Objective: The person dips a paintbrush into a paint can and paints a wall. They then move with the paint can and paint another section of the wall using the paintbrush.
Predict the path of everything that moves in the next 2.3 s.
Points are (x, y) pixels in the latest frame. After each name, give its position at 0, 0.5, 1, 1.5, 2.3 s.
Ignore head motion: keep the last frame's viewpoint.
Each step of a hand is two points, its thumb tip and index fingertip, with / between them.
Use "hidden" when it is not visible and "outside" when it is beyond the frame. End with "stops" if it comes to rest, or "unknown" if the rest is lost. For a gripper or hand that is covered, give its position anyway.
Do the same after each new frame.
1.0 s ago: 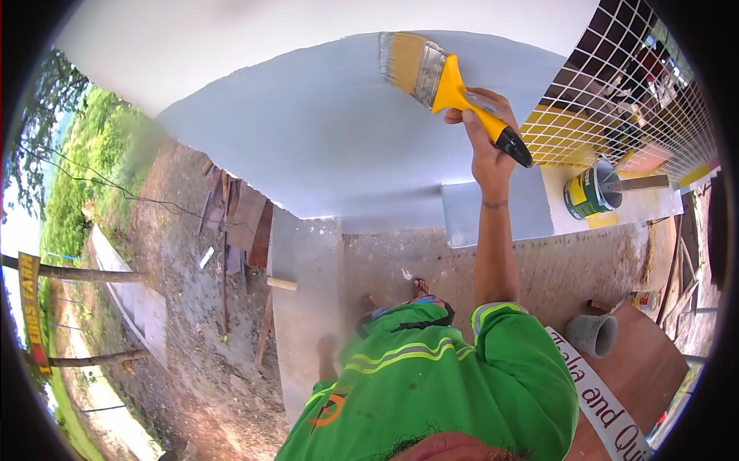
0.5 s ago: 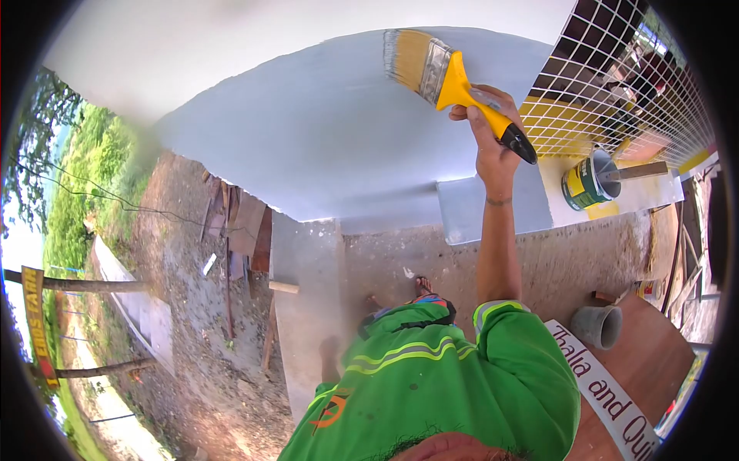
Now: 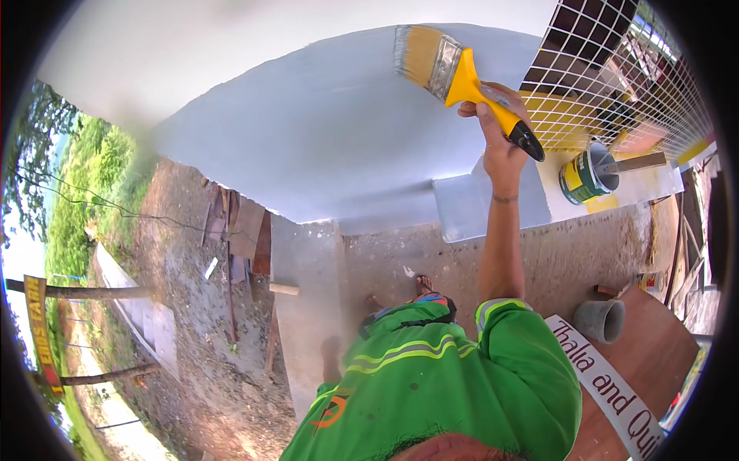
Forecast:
yellow paintbrush with black handle tip: (465, 83) (488, 84) (509, 85) (528, 87) (545, 91)
right hand: (483, 107)/(485, 91) (504, 108)/(509, 93) (523, 110)/(529, 95) (542, 113)/(547, 100) (555, 116)/(561, 103)

